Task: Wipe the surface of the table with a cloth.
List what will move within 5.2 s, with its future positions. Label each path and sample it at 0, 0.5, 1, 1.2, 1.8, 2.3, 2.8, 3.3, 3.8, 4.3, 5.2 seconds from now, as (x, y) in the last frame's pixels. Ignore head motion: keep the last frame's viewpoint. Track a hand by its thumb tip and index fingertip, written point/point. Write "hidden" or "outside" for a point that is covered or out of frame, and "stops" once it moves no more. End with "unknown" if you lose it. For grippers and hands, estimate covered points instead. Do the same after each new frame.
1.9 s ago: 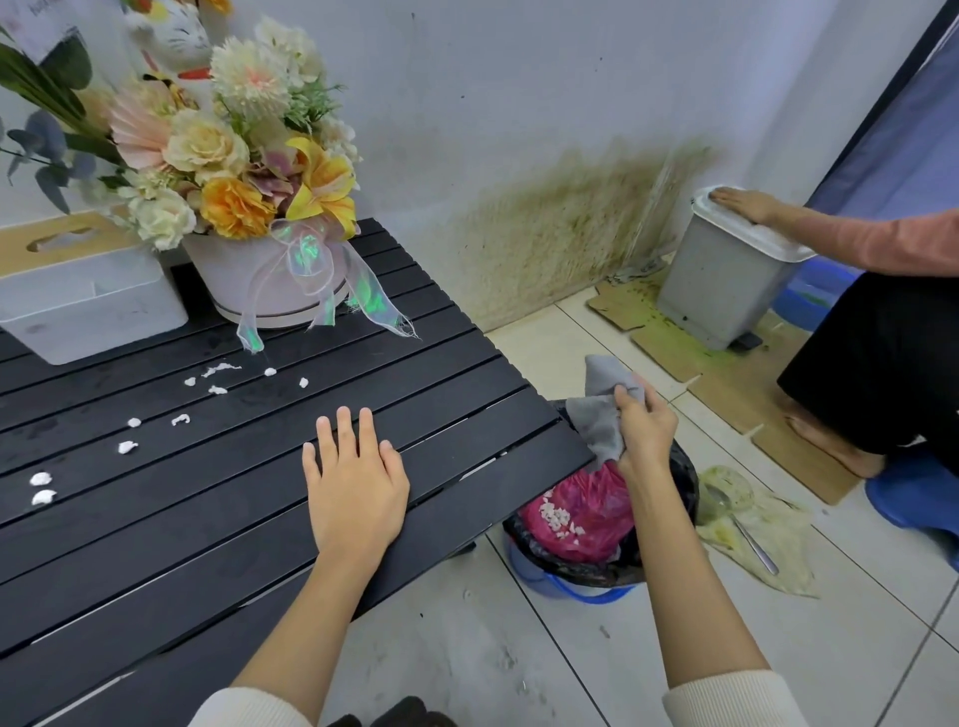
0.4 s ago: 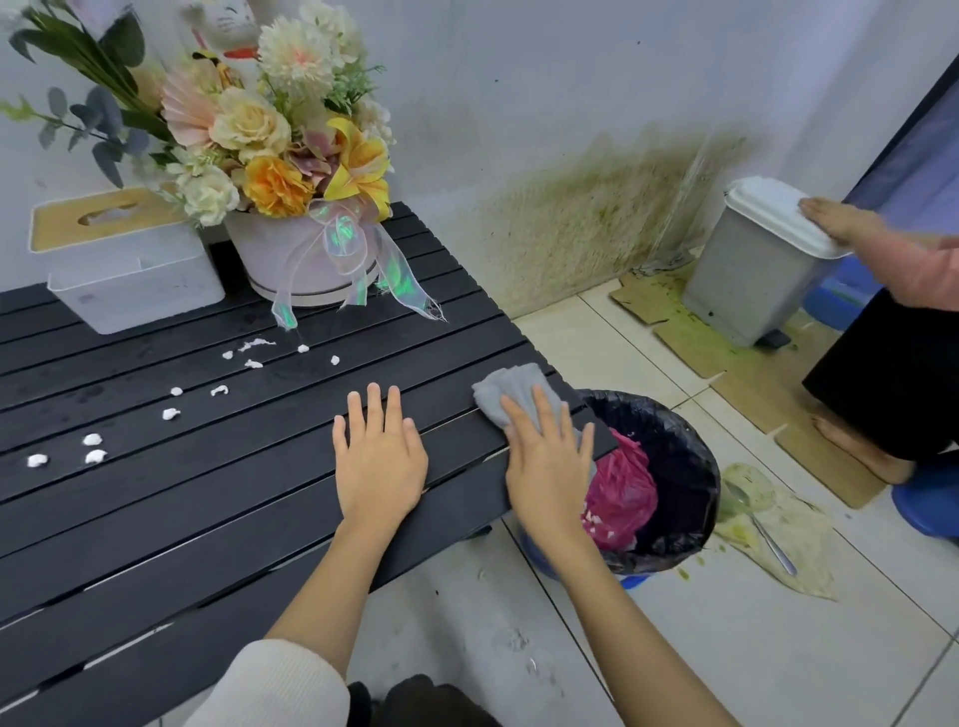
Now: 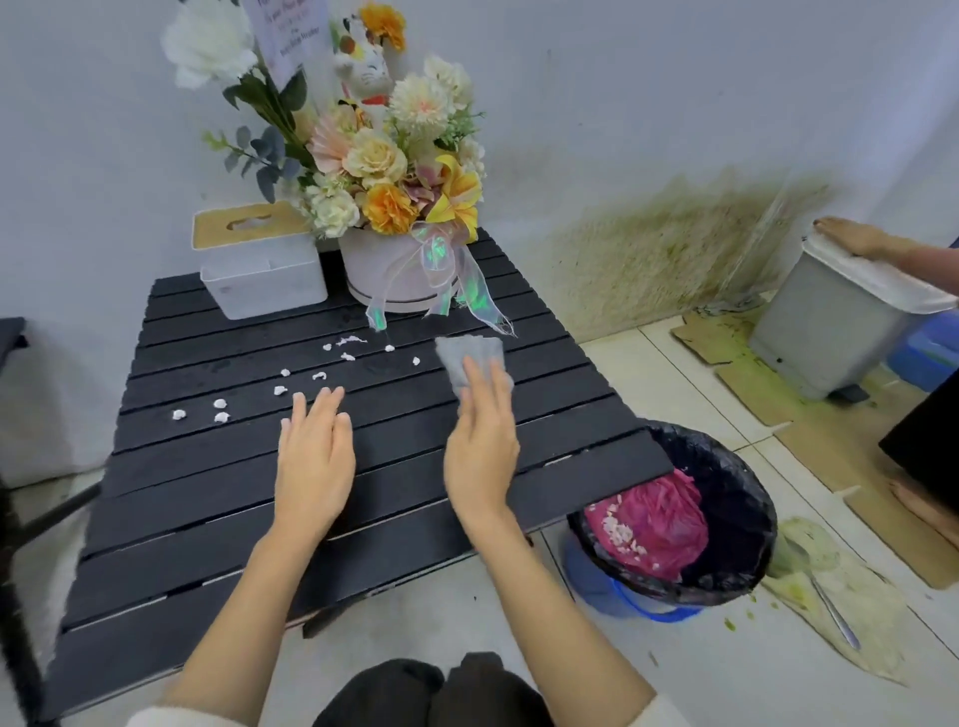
grey cloth: (470, 364) (358, 395) (187, 417) (200, 397) (171, 437) (273, 387) (168, 368) (301, 351) (270, 357) (207, 361) (345, 338)
left hand: (337, 416)/(339, 388) (160, 474)/(146, 449) (126, 477)/(54, 468) (137, 473)/(91, 457) (50, 462)/(4, 460) (108, 454)/(74, 438) (162, 426)/(129, 400) (167, 425)/(132, 401) (178, 407)/(140, 385) (170, 407)/(120, 385) (240, 383)/(229, 358)
right hand: (469, 391)/(470, 352) (361, 423)/(359, 396) (152, 425)/(105, 407) (200, 411)/(163, 381) (100, 448)/(96, 421) (294, 410)/(267, 380) (146, 371)/(133, 352) (302, 355)/(295, 341) (232, 353)/(225, 338) (161, 363)/(153, 352) (339, 338)/(327, 308)

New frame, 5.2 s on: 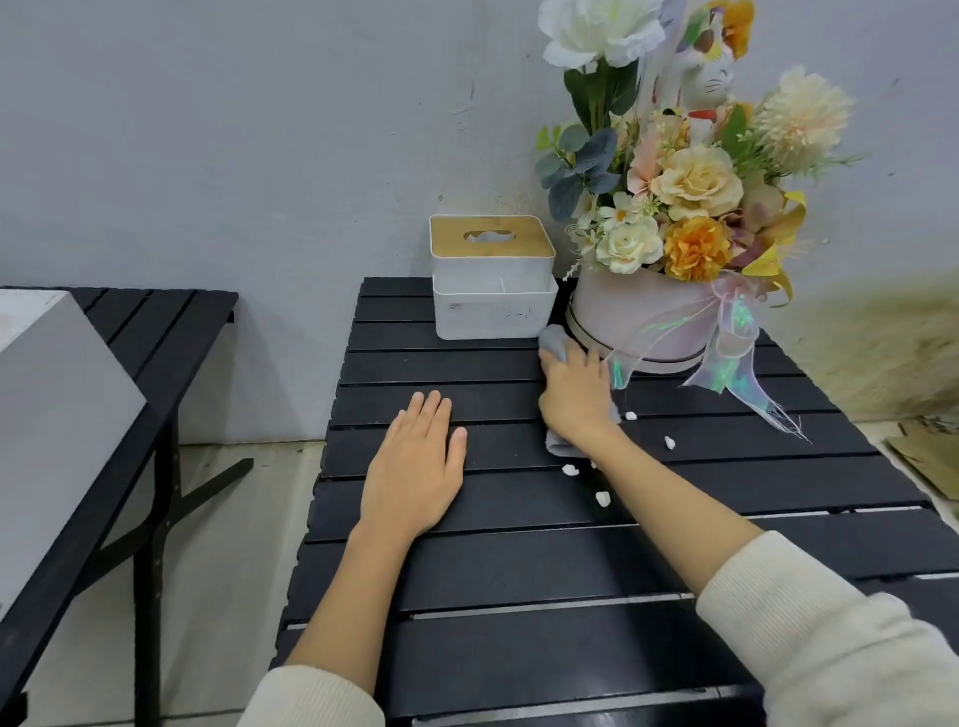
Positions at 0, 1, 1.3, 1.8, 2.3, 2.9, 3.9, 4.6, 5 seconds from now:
grey cloth: (563, 387) (621, 445) (571, 457) (723, 449) (680, 471) outside outside outside (882, 534)
left hand: (459, 424)/(444, 388) (448, 421)/(436, 388) (484, 432)/(481, 405) (510, 438)/(484, 402) (609, 450)/(591, 418) (709, 482)/(685, 435) (818, 552)/(770, 478) stops
right hand: (559, 387)/(546, 346) (643, 434)/(614, 387) (519, 510)/(529, 464) (732, 479)/(705, 416) (674, 516)/(656, 448) outside outside outside (878, 555)/(870, 508)

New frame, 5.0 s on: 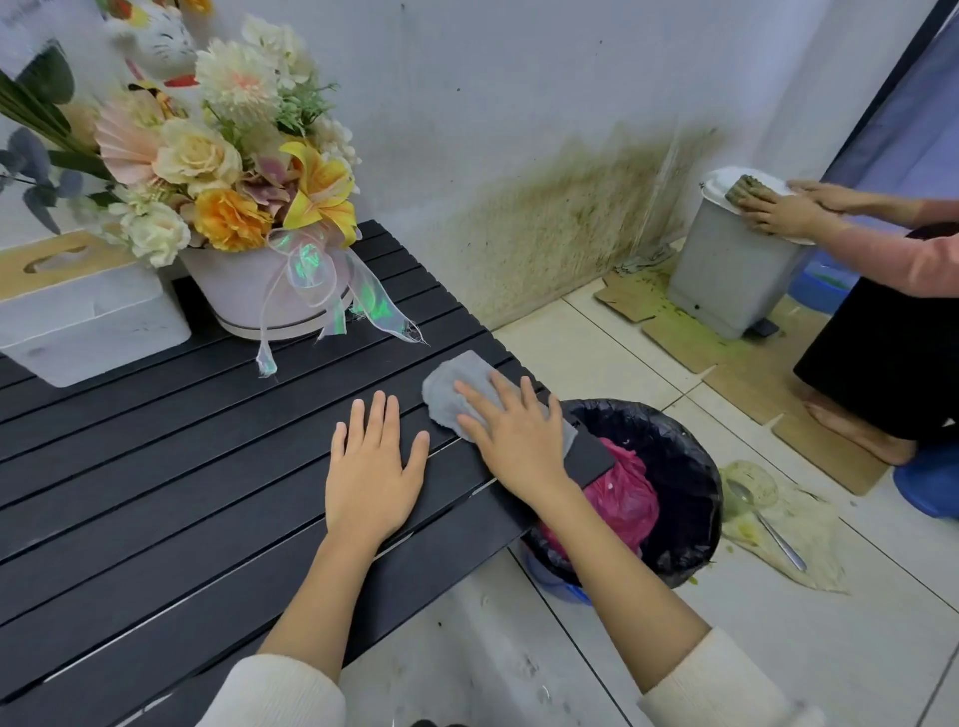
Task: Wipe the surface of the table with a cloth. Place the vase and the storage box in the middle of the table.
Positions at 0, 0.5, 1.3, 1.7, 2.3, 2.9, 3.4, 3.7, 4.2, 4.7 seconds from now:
grey cloth: (472, 396) (354, 409) (532, 356) (599, 396) (625, 403) (527, 439) (535, 396) stops
pink vase with flower arrangement: (243, 210) (243, 210) (243, 210) (243, 210) (243, 210) (243, 210) (243, 210) (243, 210) (241, 212) (265, 204)
left hand: (417, 432)/(384, 392) (222, 449)/(219, 419) (412, 425)/(405, 393) (618, 333)/(602, 364) (629, 353)/(641, 356) (478, 394)/(466, 363) (378, 390)/(354, 345) (239, 395)/(220, 346) (240, 237)/(159, 227) (253, 232)/(224, 207)
right hand: (464, 415)/(462, 380) (340, 450)/(339, 410) (536, 374)/(524, 344) (640, 331)/(622, 308) (670, 357)/(665, 355) (487, 410)/(482, 375) (421, 410)/(412, 360) (295, 364)/(291, 316) (291, 221)/(303, 183) (334, 212)/(351, 170)

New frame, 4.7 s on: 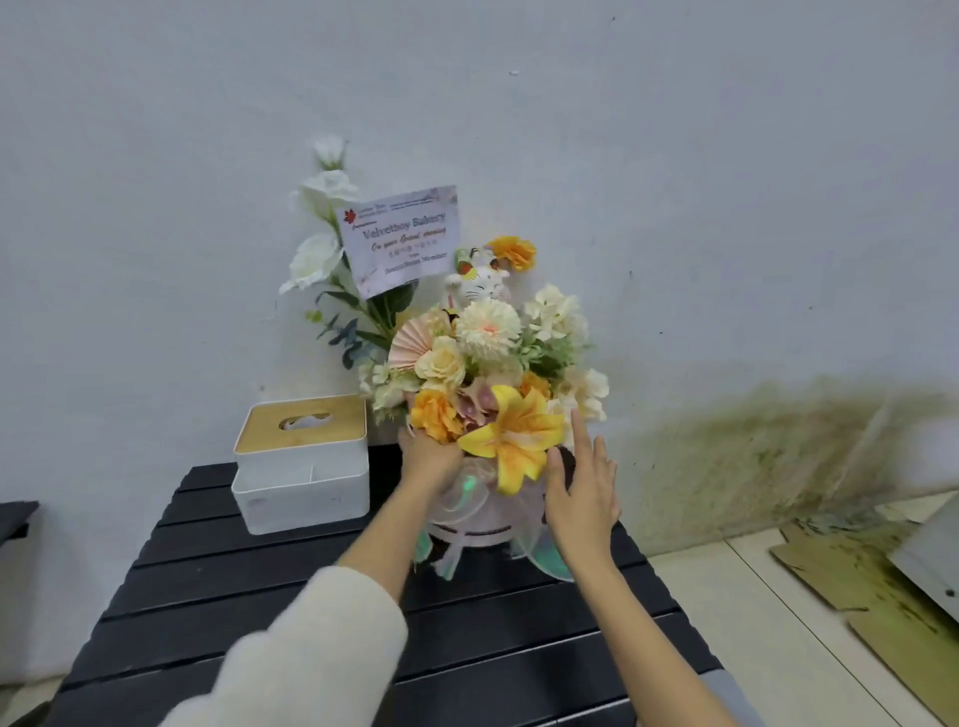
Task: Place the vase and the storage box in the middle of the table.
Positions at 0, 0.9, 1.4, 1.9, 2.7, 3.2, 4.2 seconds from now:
pink vase with flower arrangement: (477, 412) (487, 391) (486, 391) (493, 400) stops
white storage box with wooden lid: (303, 465) (303, 465) (303, 465) (303, 465) (317, 463) (359, 550) (529, 567)
left hand: (463, 439)/(443, 408) (480, 417)/(429, 396) (486, 422)/(425, 398) (422, 400)/(379, 379) (309, 475)/(270, 434) (352, 596)/(295, 522) (552, 574)/(493, 525)
right hand: (551, 447)/(575, 409) (520, 420)/(531, 417) (522, 417)/(531, 414) (524, 408)/(560, 330) (319, 462)/(352, 425) (374, 566)/(417, 499) (608, 519)/(619, 505)

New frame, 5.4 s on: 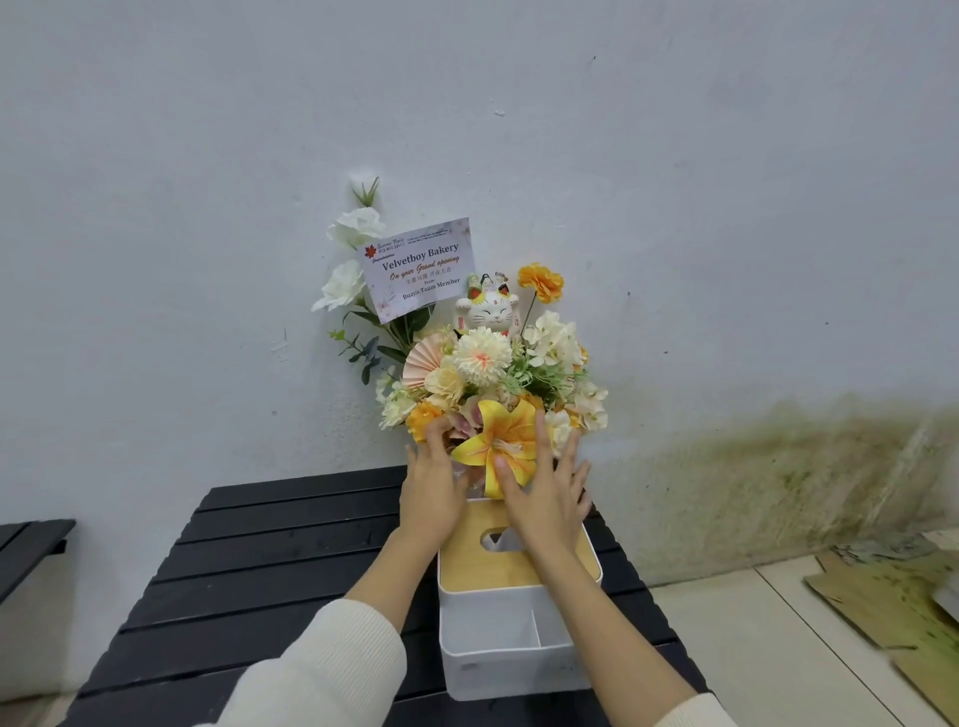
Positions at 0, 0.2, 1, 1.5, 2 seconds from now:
left hand: (474, 466)/(449, 422) (481, 466)/(474, 406) (474, 465)/(472, 419) (484, 544)/(467, 510) (485, 539)/(470, 506)
right hand: (495, 453)/(542, 410) (497, 456)/(532, 414) (513, 442)/(574, 405) (536, 535)/(547, 504) (539, 532)/(549, 505)

